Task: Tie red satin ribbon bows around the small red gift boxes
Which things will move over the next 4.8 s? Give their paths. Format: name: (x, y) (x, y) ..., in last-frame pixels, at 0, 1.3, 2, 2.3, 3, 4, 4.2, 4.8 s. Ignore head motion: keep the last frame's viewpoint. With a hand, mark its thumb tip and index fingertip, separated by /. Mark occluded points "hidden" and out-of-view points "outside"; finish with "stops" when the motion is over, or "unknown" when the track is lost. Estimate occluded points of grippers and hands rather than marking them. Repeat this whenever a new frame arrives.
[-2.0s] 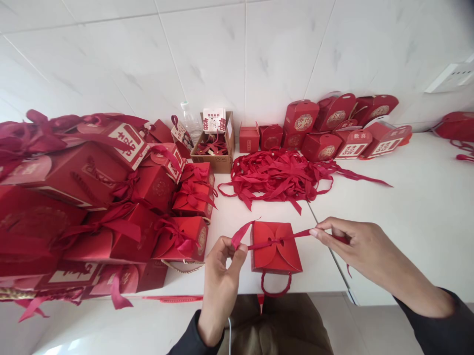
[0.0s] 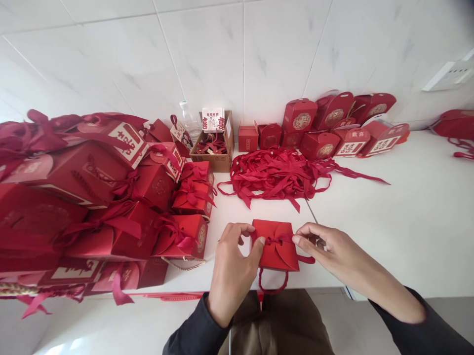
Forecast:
left hand: (257, 237)/(255, 235) (263, 236)/(261, 220) (272, 237)/(267, 211) (269, 230)/(275, 232) (280, 229)/(290, 242) (275, 218)/(277, 247) (271, 219)/(274, 246) (279, 229)/(278, 252)
right hand: (292, 235)/(297, 247) (284, 238)/(276, 229) (280, 231)/(276, 234) (290, 228)/(281, 221) (290, 228)/(271, 229) (281, 229)/(281, 224) (281, 233)/(279, 227) (280, 226)/(279, 234)

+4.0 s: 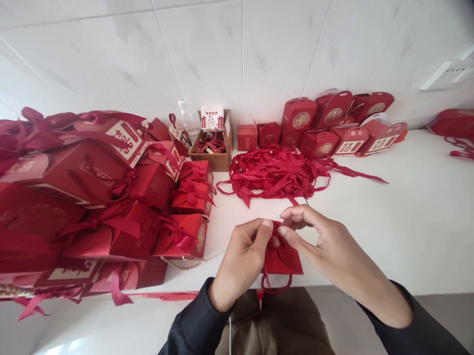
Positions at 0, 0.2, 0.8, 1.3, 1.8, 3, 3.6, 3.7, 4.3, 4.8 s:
left hand: (275, 217)/(277, 246) (271, 217)/(274, 245) (279, 228)/(278, 251) (278, 228)/(283, 252) (281, 238)/(279, 238) (263, 241)/(267, 242) (253, 243)/(260, 238) (256, 239)/(261, 228) (253, 255)/(258, 252) (260, 252)/(270, 256)
right hand: (281, 227)/(281, 223) (281, 231)/(279, 226) (280, 225)/(279, 233) (279, 222)/(282, 236) (283, 243)/(282, 245) (283, 231)/(281, 242) (287, 229)/(287, 241) (286, 229)/(286, 241) (293, 227)/(293, 235) (290, 220)/(284, 220)

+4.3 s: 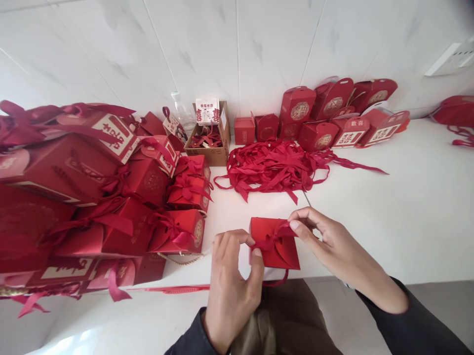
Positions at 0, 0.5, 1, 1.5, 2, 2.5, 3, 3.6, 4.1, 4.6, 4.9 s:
left hand: (250, 249)/(255, 247) (257, 247)/(266, 250) (255, 253)/(264, 257) (249, 254)/(260, 258) (246, 258)/(259, 263) (240, 241)/(245, 227) (241, 232)/(246, 236) (236, 241)/(242, 230) (235, 238)/(238, 241) (255, 255)/(258, 249) (249, 255)/(260, 258)
right hand: (290, 221)/(290, 228) (286, 214)/(281, 214) (285, 214)/(286, 222) (289, 213)/(290, 221) (290, 212)/(292, 222) (295, 225)/(290, 219) (297, 222)/(295, 222) (285, 218)/(280, 217) (296, 222)/(292, 220) (276, 223)/(277, 228) (280, 217)/(282, 228)

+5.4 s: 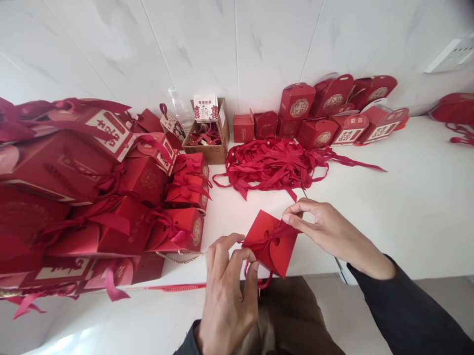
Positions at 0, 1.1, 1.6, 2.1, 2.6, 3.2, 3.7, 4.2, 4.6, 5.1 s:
small red gift box with cord handle: (270, 243) (270, 244) (270, 243) (270, 245) (267, 242) (270, 247) (272, 247) (271, 247) (271, 249) (277, 250)
left hand: (245, 260)/(256, 264) (242, 252)/(243, 241) (246, 253)/(254, 255) (236, 249)/(238, 231) (231, 237)/(234, 239) (227, 238)/(227, 234) (247, 253)/(253, 255) (245, 261)/(253, 264) (240, 239)/(244, 240) (264, 233)/(270, 230)
right hand: (281, 214)/(282, 223) (286, 215)/(282, 213) (280, 217)/(283, 229) (286, 219)/(279, 219) (283, 218)/(288, 230) (300, 224)/(298, 226) (277, 222)/(280, 231) (279, 220)/(282, 229) (287, 234)/(282, 226) (279, 223)/(279, 230)

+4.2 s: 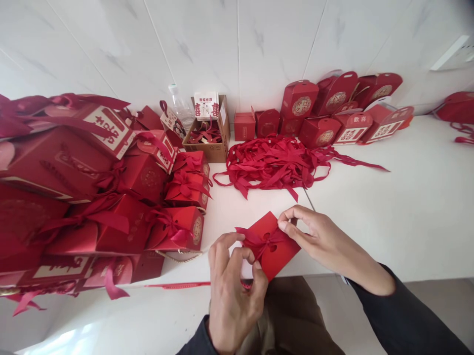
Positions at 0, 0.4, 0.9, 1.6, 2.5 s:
red satin ribbon: (267, 242) (268, 242) (273, 234) (271, 231) (265, 237)
left hand: (245, 261)/(254, 264) (240, 239)/(244, 240) (265, 232)/(271, 230) (261, 230)/(266, 231) (247, 228)/(257, 225)
right hand: (280, 220)/(283, 229) (289, 234)/(283, 225) (280, 222)/(280, 229) (277, 221)/(271, 222) (273, 226)/(274, 232)

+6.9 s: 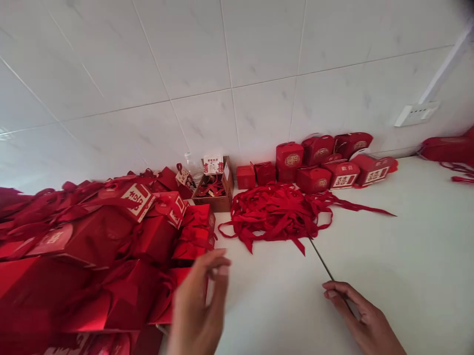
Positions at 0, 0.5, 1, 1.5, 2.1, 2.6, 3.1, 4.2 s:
red gift box with gold emblem: (313, 179) (313, 179) (305, 185) (297, 190) (265, 270) (271, 289) (276, 290) (279, 294)
red satin ribbon: hidden hidden hidden hidden hidden (286, 223) (309, 236) (275, 276)
left hand: (234, 261)/(232, 253) (257, 252)/(261, 246) (253, 253)/(259, 240) (249, 249)/(248, 237) (270, 288)/(266, 258) (267, 305)/(266, 278) (266, 292)/(274, 276) (269, 282)/(275, 281)
right hand: (327, 291)/(322, 290) (331, 217)/(331, 216) unknown

